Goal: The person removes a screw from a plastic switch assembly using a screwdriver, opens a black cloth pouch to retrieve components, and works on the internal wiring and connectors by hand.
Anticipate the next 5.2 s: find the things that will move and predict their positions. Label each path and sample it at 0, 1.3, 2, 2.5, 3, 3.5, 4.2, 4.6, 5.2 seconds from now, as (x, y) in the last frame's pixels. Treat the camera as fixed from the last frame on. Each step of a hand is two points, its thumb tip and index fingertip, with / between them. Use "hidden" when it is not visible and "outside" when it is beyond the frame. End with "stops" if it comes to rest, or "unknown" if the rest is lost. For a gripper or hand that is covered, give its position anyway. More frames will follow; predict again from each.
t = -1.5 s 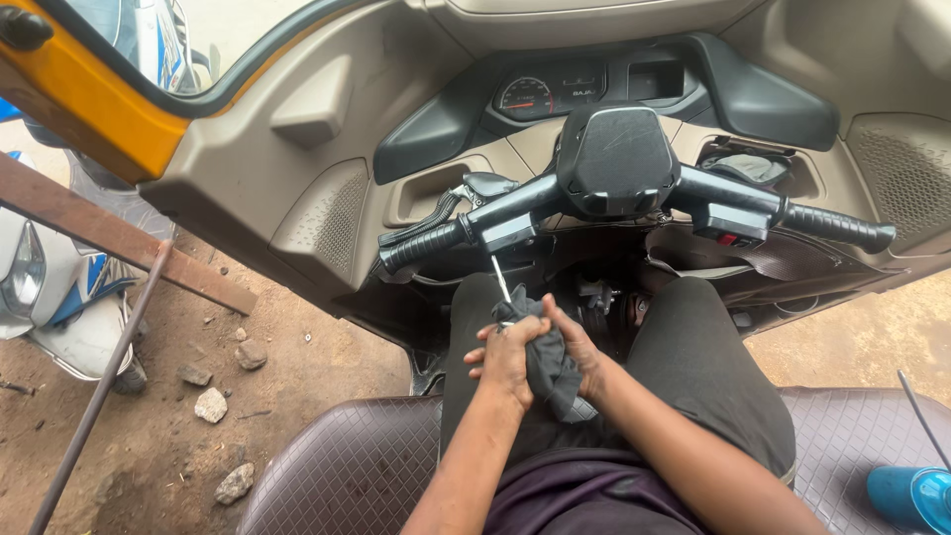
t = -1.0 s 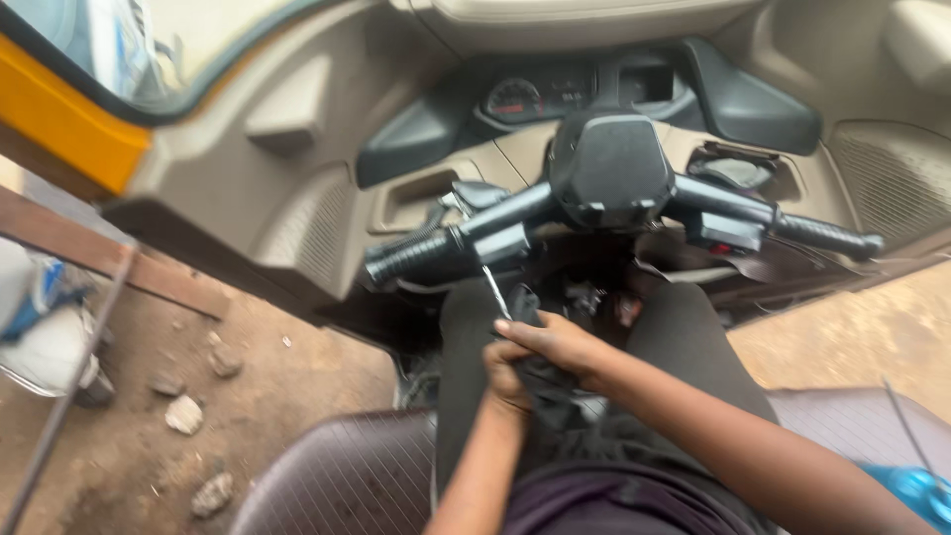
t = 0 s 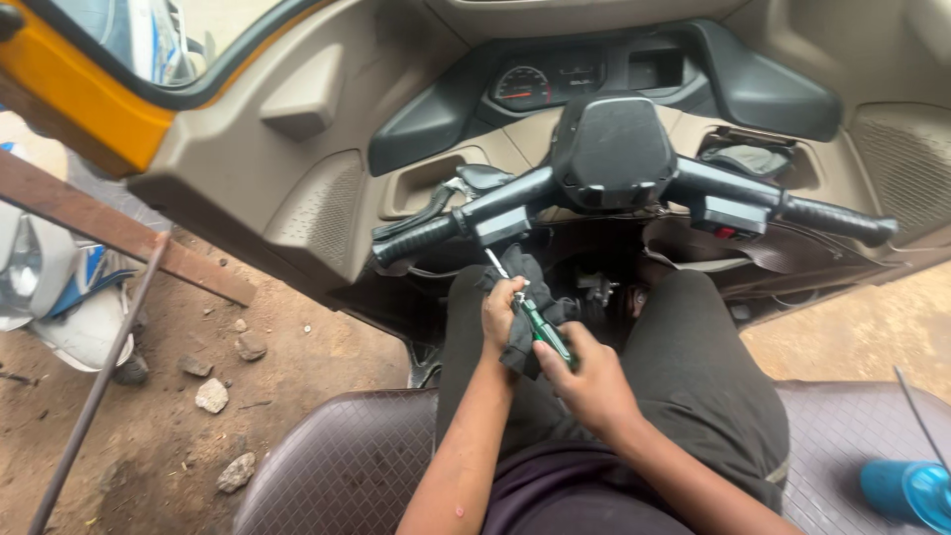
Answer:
green-handled screwdriver: (525, 305) (518, 286) (456, 287) (484, 264) (528, 284) (530, 302) (516, 309) (517, 310) (496, 310)
black cloth: (532, 309) (560, 335) (594, 337) (540, 308) (543, 349) (549, 369) (535, 378) (537, 381) (506, 379)
left hand: (524, 285)/(529, 291) (553, 280)/(557, 272) (419, 245)/(473, 271) (478, 218)/(533, 242) (539, 271)/(554, 298) (549, 309)/(553, 327) (533, 316)/(530, 332) (536, 315)/(525, 329) (490, 312)/(487, 328)
right hand: (540, 349)/(551, 347) (578, 314)/(578, 279) (643, 304)/(636, 331) (574, 303)/(545, 280) (546, 320)/(533, 305) (545, 322)/(531, 331) (532, 329)/(513, 336) (535, 327)/(514, 338) (514, 329)/(487, 339)

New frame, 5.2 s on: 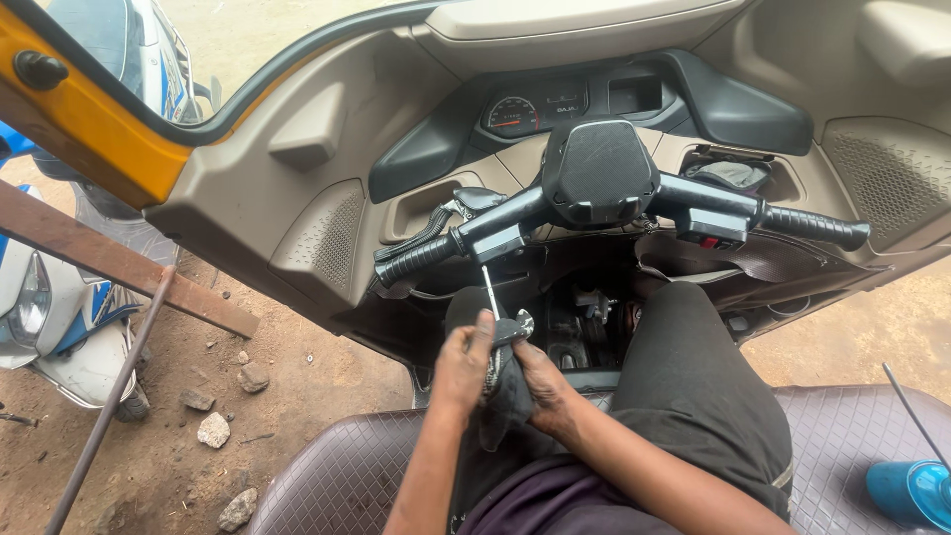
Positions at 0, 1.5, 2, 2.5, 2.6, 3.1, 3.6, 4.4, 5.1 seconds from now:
green-handled screwdriver: (495, 315) (479, 311) (490, 297) stops
black cloth: (507, 380) (478, 362) (525, 364) (537, 370) (537, 367) (532, 363) stops
left hand: (489, 316)/(487, 333) (481, 371)/(459, 357) (493, 345)/(527, 340) (502, 351)/(524, 350) (503, 348)/(527, 347) (500, 346)/(522, 345) (501, 345)/(526, 339) stops
right hand: (512, 332)/(487, 343) (482, 337)/(476, 340) (525, 325)/(514, 333) (519, 340)/(500, 367) (523, 337)/(501, 364) (520, 333)/(498, 357) (522, 331)/(497, 358) (526, 329)/(498, 353) (514, 329)/(495, 356)

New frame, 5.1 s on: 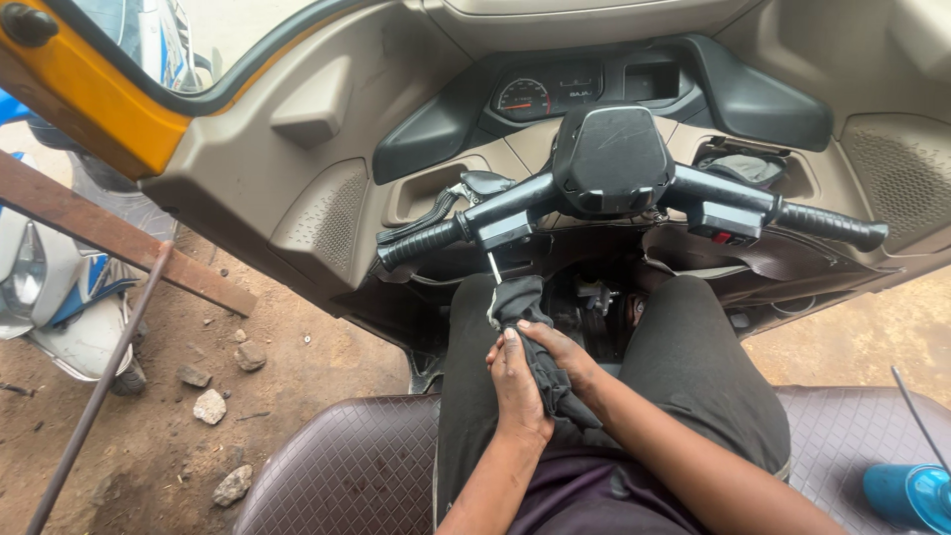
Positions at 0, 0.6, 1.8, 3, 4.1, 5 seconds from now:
green-handled screwdriver: (499, 285) (501, 277) (499, 263) (506, 283) (500, 281) (500, 276)
black cloth: (538, 354) (522, 342) (540, 330) (550, 346) (523, 335) (512, 335)
left hand: (506, 331)/(538, 327) (488, 344)/(513, 331) (506, 347)/(522, 332) (518, 341)/(540, 331) (522, 334)/(543, 348) (521, 354)/(530, 355)
right hand: (520, 321)/(500, 348) (496, 327)/(497, 334) (508, 333)/(503, 362) (510, 296)/(467, 334) (505, 305)/(489, 341) (491, 307)/(489, 325)

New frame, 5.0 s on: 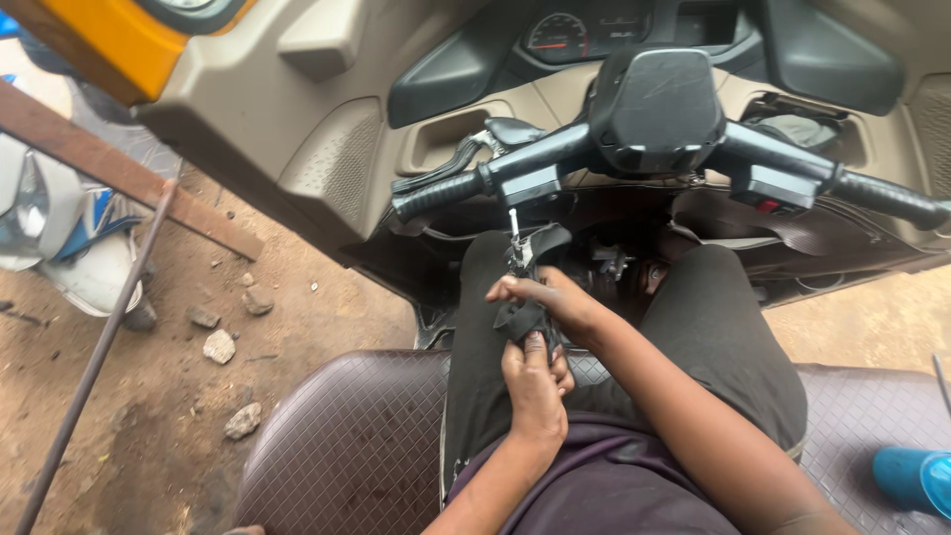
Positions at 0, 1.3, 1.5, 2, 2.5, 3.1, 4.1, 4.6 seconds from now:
black cloth: (526, 309) (539, 297) (532, 276) (525, 309) (537, 312) (537, 299) stops
left hand: (534, 330)/(544, 331) (558, 335)/(548, 336) (539, 325)/(546, 323) (517, 334)/(538, 338) (518, 322)/(547, 364) (538, 320)/(561, 341) (527, 328)/(537, 340) (534, 318)/(548, 337)
right hand: (506, 279)/(502, 298) (521, 286)/(515, 319) (510, 292)/(505, 323) (511, 284)/(500, 317) (542, 289)/(511, 338) (531, 279)/(509, 317) (525, 291)/(500, 317) (521, 296)/(513, 303)

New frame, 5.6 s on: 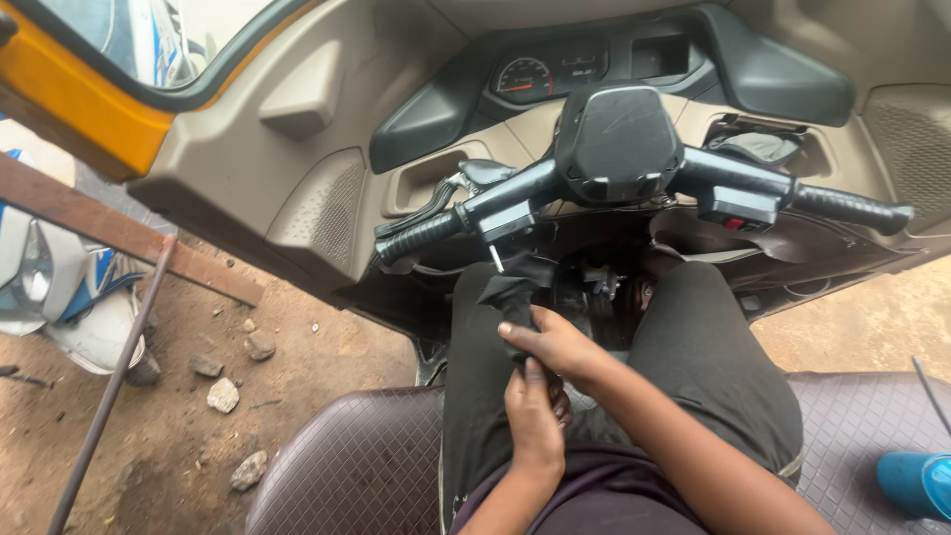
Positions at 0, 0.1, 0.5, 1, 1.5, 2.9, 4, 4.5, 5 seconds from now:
green-handled screwdriver: (501, 273) (499, 280) (500, 281) (498, 285) (509, 282) (509, 288) (514, 297) (512, 318) (534, 315)
black cloth: (517, 309) (512, 320) (506, 325) (503, 331) (520, 320) (554, 344) (543, 338) (528, 354) (552, 380)
left hand: (527, 358)/(546, 370) (518, 354)/(547, 369) (504, 361)/(512, 363) (494, 352)/(534, 392) (523, 352)/(539, 356) (482, 320)/(496, 316) (490, 281)/(500, 282) (528, 354)/(516, 341) (529, 323)/(541, 331)
right hand: (503, 328)/(509, 329) (525, 319)/(501, 323) (495, 327)/(489, 323) (513, 326)/(494, 338) (507, 327)/(499, 332) (540, 324)/(530, 319) (576, 304)/(550, 315) (569, 318)/(542, 326) (585, 297)/(568, 301)

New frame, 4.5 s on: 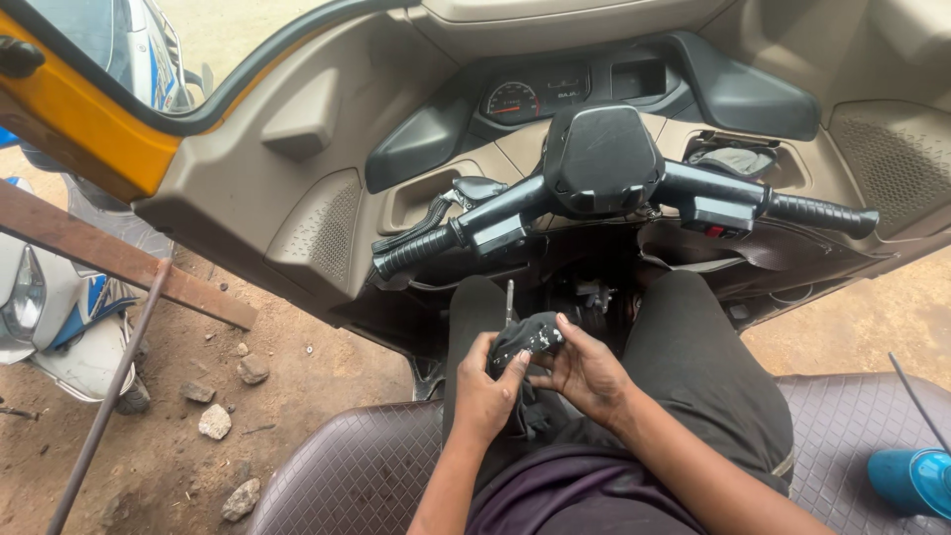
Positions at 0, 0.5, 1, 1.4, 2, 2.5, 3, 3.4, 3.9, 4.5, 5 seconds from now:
green-handled screwdriver: (508, 320) (529, 315) (525, 328) (517, 305) (519, 350) (595, 325) (522, 324) (521, 320) (512, 310) (523, 319) (538, 309)
black cloth: (525, 349) (548, 372) (558, 361) (548, 351) (517, 317) (437, 415) (374, 490) stops
left hand: (524, 353)/(513, 342) (524, 322)/(536, 330) (539, 329)/(536, 332) (525, 313)/(531, 309) (481, 308)/(495, 304) (399, 433)/(390, 435) (413, 338)/(397, 327) (479, 275)/(485, 274) (495, 271)/(509, 280) (509, 276)/(535, 302) (542, 295)/(537, 327)
right hand: (562, 318)/(536, 326) (577, 297)/(560, 302) (576, 312)/(562, 315) (576, 284)/(565, 290) (529, 371)/(533, 357) (573, 339)/(562, 346) (509, 331)/(533, 364) (508, 329)/(533, 357) (515, 311)/(519, 346) (546, 314)/(527, 353) (538, 324)/(545, 303)

